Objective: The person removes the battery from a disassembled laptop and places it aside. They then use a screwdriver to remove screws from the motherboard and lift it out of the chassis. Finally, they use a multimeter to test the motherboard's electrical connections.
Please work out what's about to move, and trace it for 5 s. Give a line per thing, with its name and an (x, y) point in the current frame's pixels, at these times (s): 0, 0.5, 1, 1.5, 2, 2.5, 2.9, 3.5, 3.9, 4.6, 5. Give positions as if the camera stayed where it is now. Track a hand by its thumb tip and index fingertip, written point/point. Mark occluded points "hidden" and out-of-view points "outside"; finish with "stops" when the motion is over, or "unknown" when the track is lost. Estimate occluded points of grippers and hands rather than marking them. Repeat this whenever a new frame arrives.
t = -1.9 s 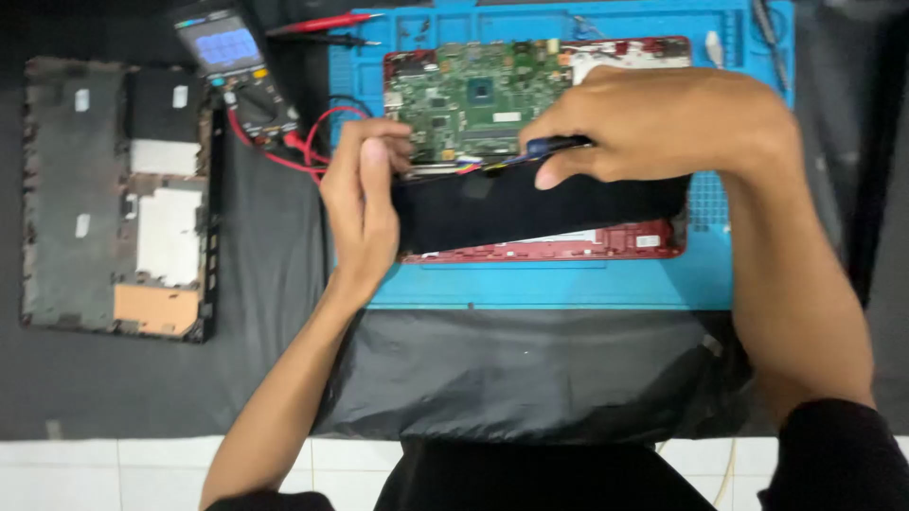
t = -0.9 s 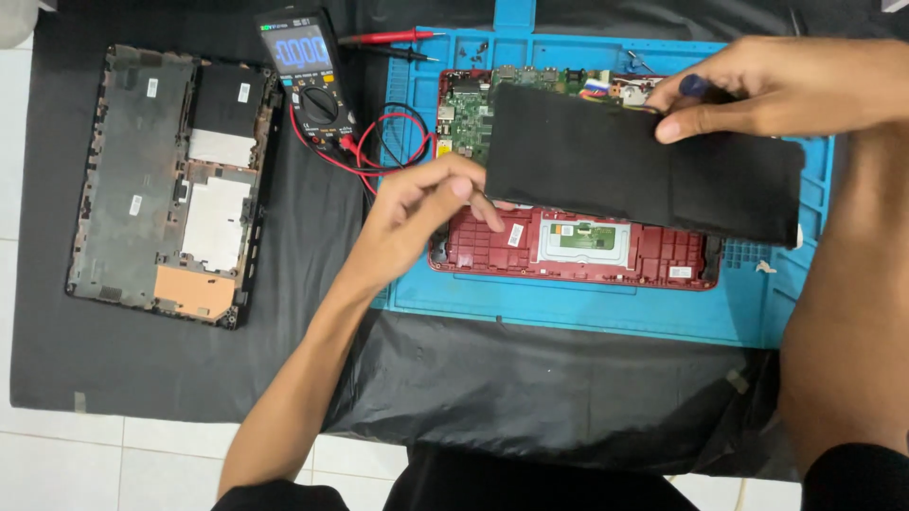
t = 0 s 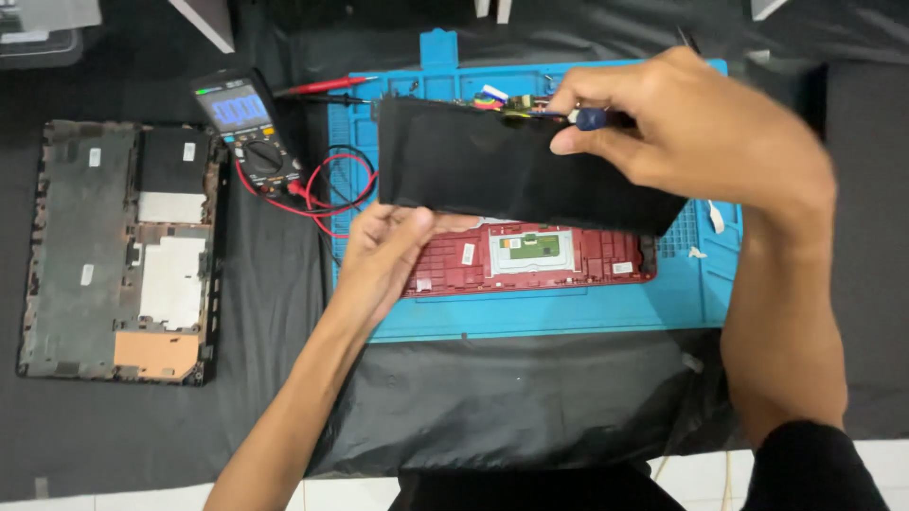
flat black laptop battery: (528, 168) (374, 234) (296, 278) (290, 254) (254, 323) (28, 375) (166, 337) (172, 335) (179, 329) (182, 332) (167, 332)
black laptop bottom cover: (124, 251) (124, 251) (158, 236) (149, 299) (181, 289) (181, 289) (181, 289) (181, 289) (185, 277) (187, 284) (172, 286)
screwdriver with dark blue handle: (602, 119) (503, 187) (377, 220) (362, 189) (258, 235) (187, 270) (241, 252) (244, 287) (357, 337) (395, 361) (373, 356)
left hand: (428, 207)/(441, 183) (175, 198)/(267, 206) (50, 266)/(1, 256) (82, 390)/(86, 392) (162, 418)/(92, 410) (52, 413)/(65, 377) (85, 382)/(8, 384) (148, 350)/(115, 338) (149, 351)/(116, 323) (142, 352)/(120, 324) (129, 347)/(96, 324)
right hand: (562, 148)/(564, 113) (435, 213)/(417, 172) (322, 250)/(306, 221) (309, 218)/(292, 191) (222, 286)/(222, 265) (145, 331)/(128, 288) (220, 294)/(222, 281) (225, 309)/(207, 288) (304, 386)/(259, 322) (319, 394)/(294, 339) (297, 391)/(277, 336)

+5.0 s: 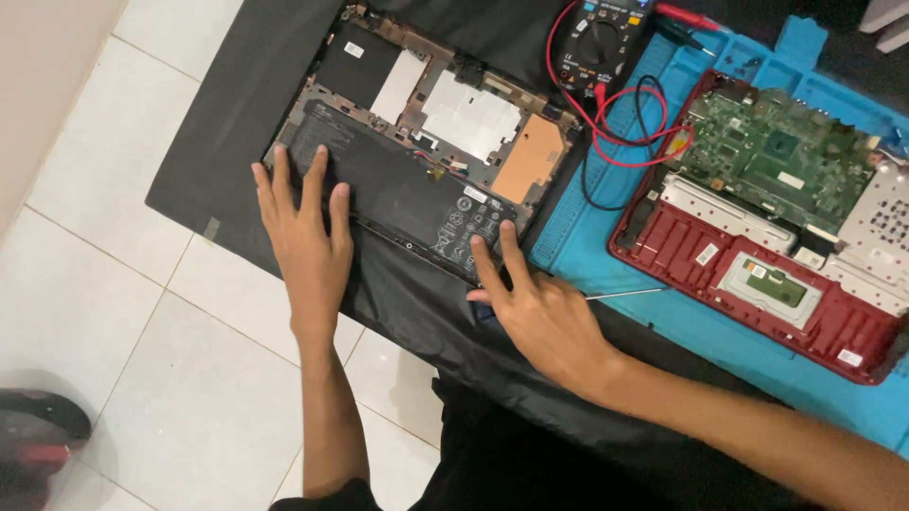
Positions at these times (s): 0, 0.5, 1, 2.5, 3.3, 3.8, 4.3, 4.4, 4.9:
flat black laptop battery: (398, 189) (343, 137) (330, 81) (354, 75) stops
black laptop bottom cover: (422, 148) (364, 93) (350, 43) (374, 31) stops
screwdriver with dark blue handle: (568, 301) (502, 248) (485, 200) outside outside (907, 321) outside outside outside
left hand: (343, 187)/(324, 151) (301, 143)/(275, 107) (292, 118)/(277, 83) (786, 235)/(791, 222) (776, 280)/(785, 237) (771, 277)/(803, 240) (780, 286)/(824, 250) (778, 282)/(815, 253) (794, 265)/(836, 248)
right hand: (474, 299)/(482, 240) (417, 236)/(429, 185) (433, 196)/(404, 127) outside (835, 308)/(860, 269) (811, 312)/(850, 266) (821, 299)/(851, 267) (827, 299)/(858, 268) (877, 318)/outside

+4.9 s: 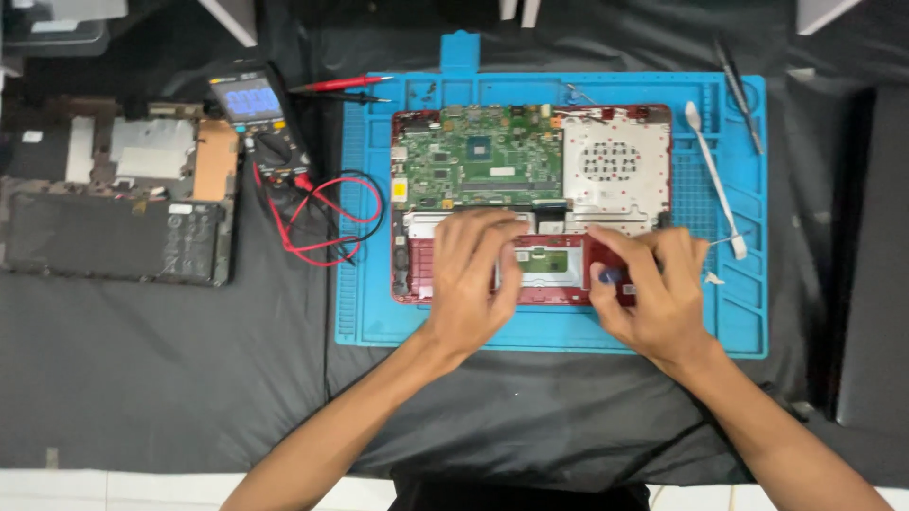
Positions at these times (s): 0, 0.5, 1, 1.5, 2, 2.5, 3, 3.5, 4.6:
screwdriver with dark blue handle: (646, 265) (695, 191) (686, 234) stops
left hand: (512, 252)/(525, 229) (509, 249)/(524, 236) (396, 216)/(393, 195) (387, 218)/(380, 207) (395, 221)/(386, 206) (397, 220)/(389, 207) (399, 222)/(390, 209) (402, 217)/(393, 209) (389, 215)/(386, 208)
right hand: (600, 266)/(598, 231) (685, 192)/(723, 139) (519, 229)/(521, 218) (416, 221)/(410, 206) (415, 224)/(411, 207) (413, 223)/(410, 207) (413, 222)/(410, 205) (413, 223)/(412, 206) (418, 221)/(418, 210)

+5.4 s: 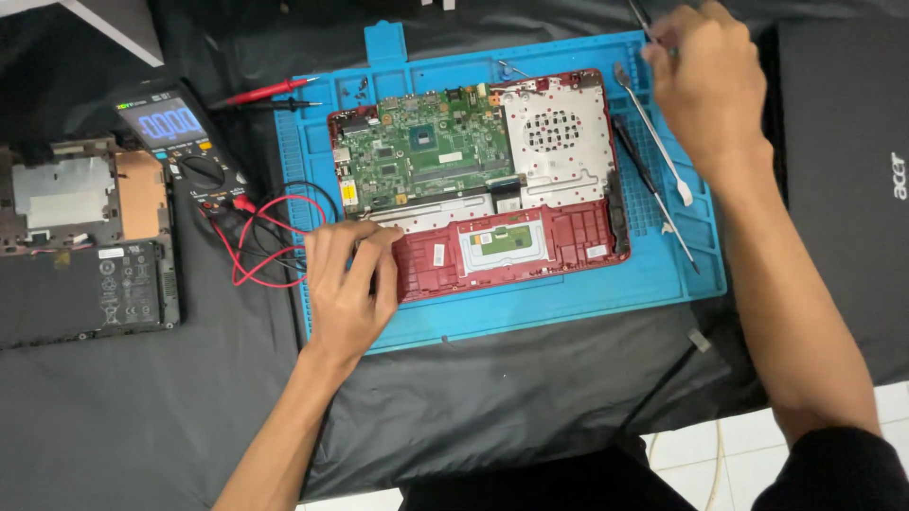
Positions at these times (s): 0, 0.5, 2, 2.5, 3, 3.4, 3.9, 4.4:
dark metal tweezers: (646, 24) (722, 22) (416, 188) (413, 199) stops
left hand: (385, 245)/(395, 232) (380, 249)/(390, 233) (342, 240)/(352, 214) (341, 242)/(350, 218) (345, 239)/(349, 222) (365, 241)/(353, 215) (367, 229)/(356, 217) (363, 226)/(352, 217)
right hand: (651, 54)/(651, 42) (738, 51)/(747, 43) (409, 212)/(412, 188) (406, 220)/(407, 199) stops

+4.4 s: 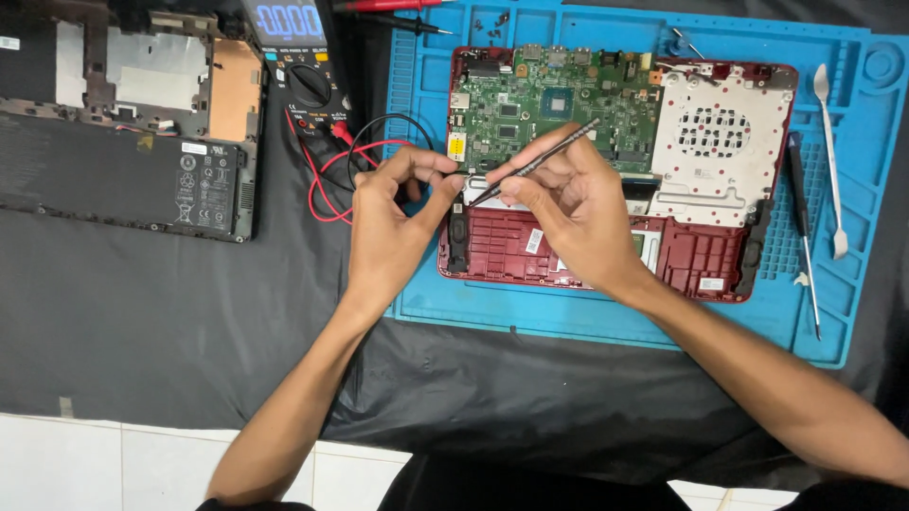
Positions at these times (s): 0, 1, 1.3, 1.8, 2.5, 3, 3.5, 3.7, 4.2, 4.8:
dark metal tweezers: (535, 163) (532, 160) (534, 163) (536, 157) (534, 159) (530, 170) (621, 184) (642, 209) (635, 209) (636, 194)
small black laptop speaker: (459, 230) (458, 230) (458, 230) (464, 229) (465, 229) (458, 237) (472, 233) (475, 234) (482, 239) (492, 238)
left hand: (458, 182)/(447, 168) (459, 192)/(455, 166) (458, 193)/(454, 174) (478, 215)/(472, 177) (459, 197)/(460, 172) (462, 209)/(471, 190) (466, 198)/(476, 178) (468, 201)/(479, 183) (473, 205)/(479, 187) (477, 210)/(482, 195)
right hand: (512, 182)/(520, 165) (511, 182)/(520, 162) (511, 182)/(521, 162) (512, 179)/(520, 161) (510, 180)/(521, 162) (508, 190)/(517, 170) (590, 198)/(605, 176) (603, 220)/(623, 200) (600, 222)/(616, 205) (607, 209)/(619, 194)

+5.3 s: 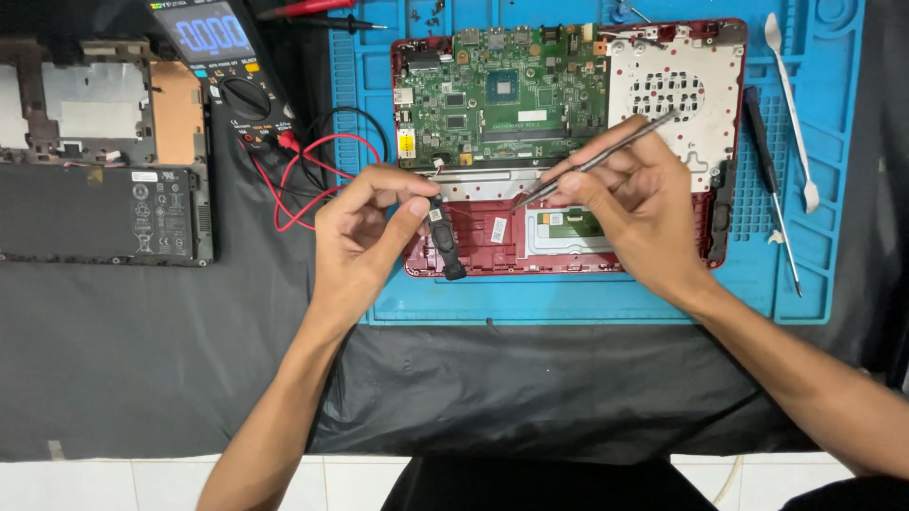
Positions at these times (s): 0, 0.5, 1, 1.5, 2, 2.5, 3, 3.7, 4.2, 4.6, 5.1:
dark metal tweezers: (595, 160) (677, 148) (690, 210) (669, 216) (683, 196) (717, 193) (717, 183) (718, 185) outside (815, 187) (841, 188)
small black laptop speaker: (443, 236) (433, 228) (412, 168) (416, 200) stops
left hand: (424, 207)/(429, 191) (420, 198)/(432, 186) (436, 197)/(440, 173) (550, 204)/(574, 169) (552, 217)/(564, 183) (546, 231)/(572, 202) (551, 220)/(568, 199) (571, 235)/(582, 193) (601, 252)/(607, 203) (630, 221)/(657, 198) (684, 207)/(681, 199)
right hand: (566, 182)/(577, 162) (623, 173)/(645, 146) (644, 214)/(672, 197) (638, 224)/(660, 209) (653, 208)/(672, 191) (664, 205)/(690, 185) (675, 198)/(703, 177) (681, 204)/(697, 179) (856, 151)/(905, 142) (768, 198)/(799, 176) (785, 193)/(819, 182)

